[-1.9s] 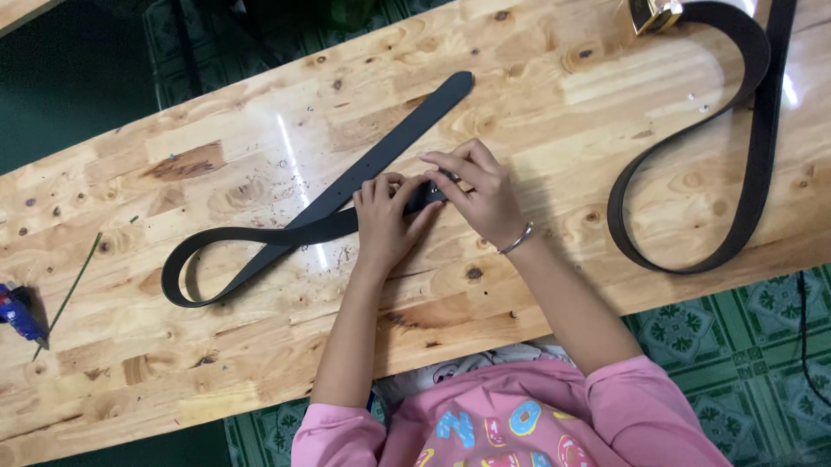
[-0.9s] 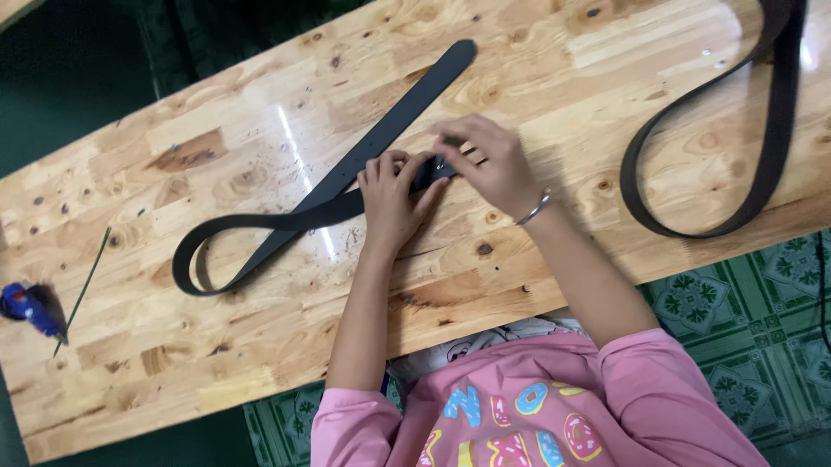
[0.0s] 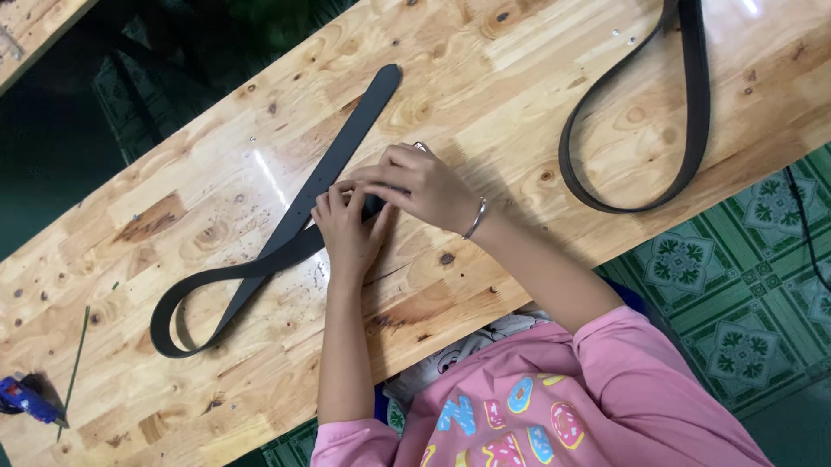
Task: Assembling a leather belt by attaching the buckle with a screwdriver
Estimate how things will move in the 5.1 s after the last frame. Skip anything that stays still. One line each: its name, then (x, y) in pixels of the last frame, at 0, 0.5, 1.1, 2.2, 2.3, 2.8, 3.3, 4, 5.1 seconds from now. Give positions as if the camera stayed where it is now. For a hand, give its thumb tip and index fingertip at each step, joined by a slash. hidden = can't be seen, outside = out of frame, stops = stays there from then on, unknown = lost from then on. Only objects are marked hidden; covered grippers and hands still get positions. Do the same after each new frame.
black leather belt with silver buckle: (283, 257) (283, 256) (279, 240) (278, 241) (278, 240) (271, 246) (264, 247) (267, 245) (274, 229)
green-handled screwdriver: (379, 172) (380, 172) (473, 103) (455, 131) (455, 131) (454, 126) (438, 147) (403, 138) (383, 134)
left hand: (390, 198)/(371, 191) (395, 201)/(373, 185) (379, 194)/(369, 180) (361, 200)/(349, 183) (352, 200)/(339, 184) (327, 205)/(294, 192) (310, 207)/(285, 195) (311, 208)/(294, 193) (329, 203)/(322, 190)
right hand: (365, 188)/(351, 175) (387, 176)/(346, 151) (470, 87)/(462, 68) (457, 84)/(454, 70) (452, 93)/(456, 74) (443, 106)/(454, 115) (423, 119)/(443, 131) (421, 138)/(409, 124) (443, 114)/(460, 118)

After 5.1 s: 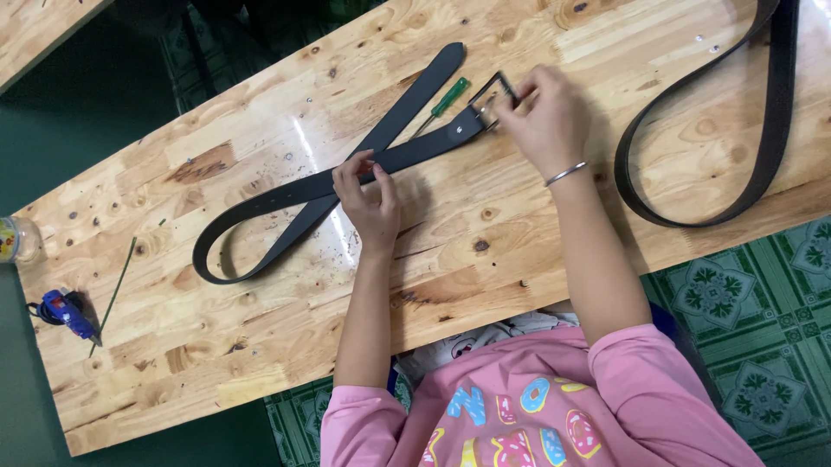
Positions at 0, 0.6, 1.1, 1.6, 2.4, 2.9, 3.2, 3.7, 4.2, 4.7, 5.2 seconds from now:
left hand: (376, 168)/(372, 154) (377, 169)/(375, 157) (374, 168)/(378, 157) (375, 170)/(379, 160) (408, 167)/(405, 152) (461, 208)/(436, 158) (456, 194)/(451, 165) (455, 190)/(451, 166) (454, 190)/(451, 167) (455, 191)/(451, 167) (490, 212)/(489, 169)
right hand: (503, 96)/(519, 101) (500, 96)/(489, 81) (470, 160)/(451, 117) (452, 144)/(455, 100) (469, 124)/(461, 109) (478, 142)/(473, 110) (489, 141)/(488, 111) (486, 158)/(494, 151) (495, 141)/(493, 114) (493, 168)/(488, 136) (494, 158)/(496, 146)

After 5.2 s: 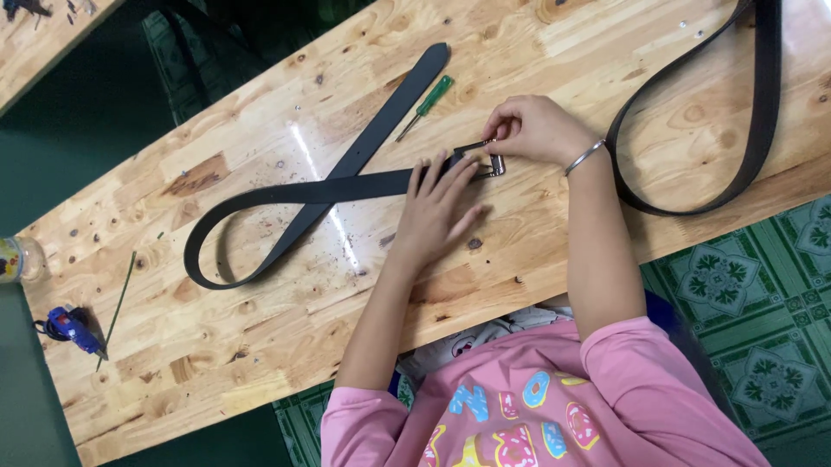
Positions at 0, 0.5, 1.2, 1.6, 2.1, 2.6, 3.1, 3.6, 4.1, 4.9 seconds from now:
left hand: (483, 208)/(480, 165) (493, 207)/(481, 163) (492, 208)/(480, 163) (474, 191)/(478, 162) stops
right hand: (486, 154)/(487, 141) (478, 158)/(491, 147) (486, 157)/(487, 143) (484, 155)/(489, 141) (485, 144)/(489, 132) (484, 138)/(489, 126) (482, 131)/(491, 122) (474, 130)/(481, 119) (476, 129)/(480, 118) (466, 156)/(474, 139)

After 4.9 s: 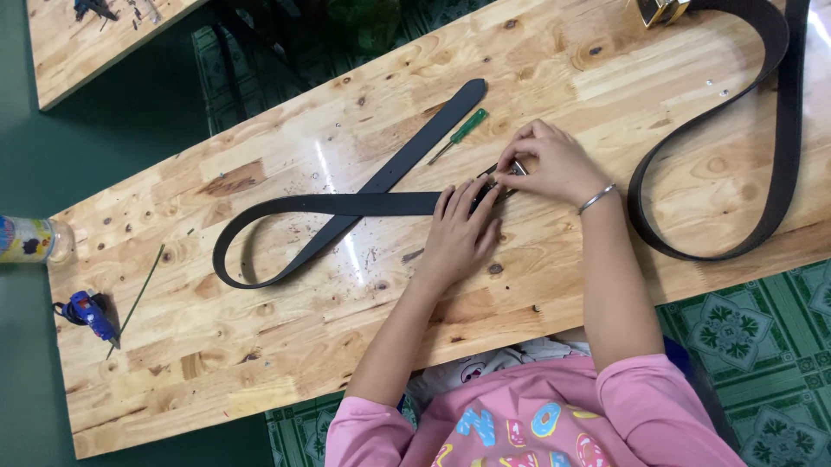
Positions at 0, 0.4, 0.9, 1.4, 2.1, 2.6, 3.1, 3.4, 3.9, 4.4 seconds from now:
black leather belt with silver buckle: (353, 205) (352, 205) (354, 205) (356, 205) (348, 211) (341, 224) stops
left hand: (499, 221)/(502, 186) (499, 223)/(503, 186) (499, 223)/(503, 187) (482, 212)/(469, 176) (485, 215)/(476, 186) (476, 209)/(463, 185) (469, 210)/(462, 193) stops
right hand: (496, 185)/(505, 170) (502, 185)/(503, 175) (505, 180)/(508, 169) (504, 179)/(505, 151) (501, 182)/(507, 159) (505, 180)/(510, 165) (510, 167)/(514, 138) (610, 111)/(601, 33) (607, 108)/(591, 35) (593, 111)/(583, 37)

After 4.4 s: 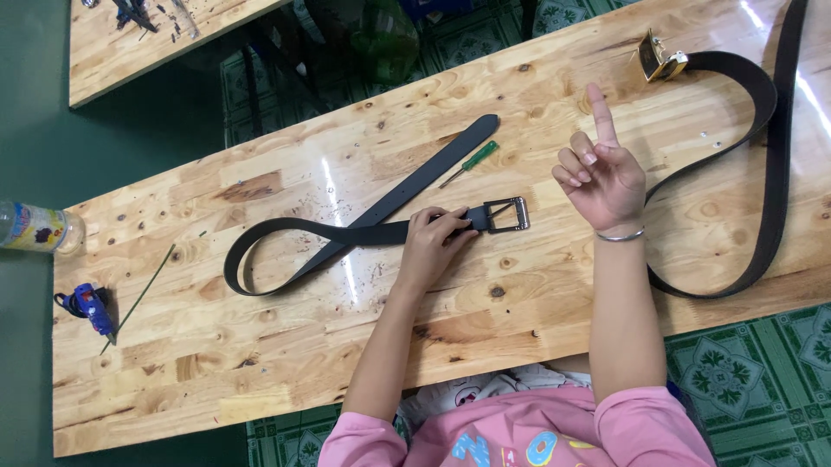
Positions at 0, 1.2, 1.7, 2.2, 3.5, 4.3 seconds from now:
green-handled screwdriver: (471, 162) (471, 162) (470, 165) (536, 150) (489, 193) (485, 195)
right hand: (597, 151)/(590, 86) (505, 191)/(498, 179) (489, 176)/(469, 161) (538, 151)/(536, 134) (490, 188)/(484, 191) (490, 192)/(478, 196)

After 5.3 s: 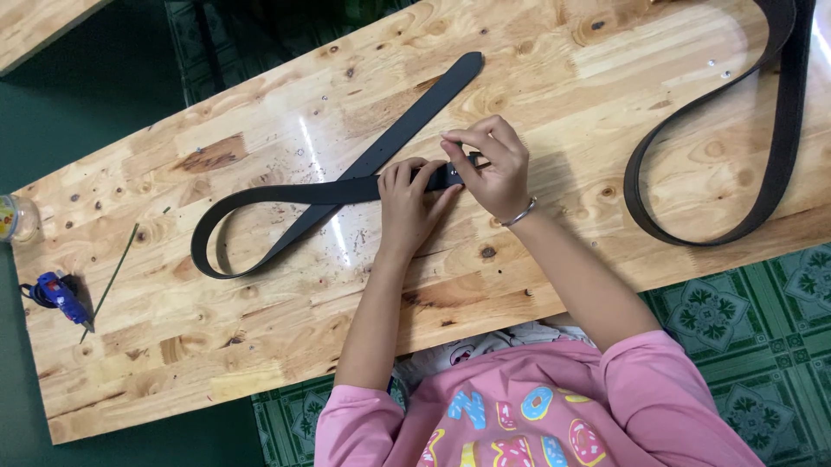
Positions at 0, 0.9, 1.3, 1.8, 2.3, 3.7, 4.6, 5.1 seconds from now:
left hand: (460, 188)/(442, 165) (449, 184)/(444, 175) stops
right hand: (445, 141)/(446, 134) (430, 156)/(430, 149) (436, 144)/(438, 135) (436, 146)/(435, 140) (443, 145)/(439, 135) (441, 139)/(438, 135) (439, 148)/(432, 134) (438, 147)/(434, 131)

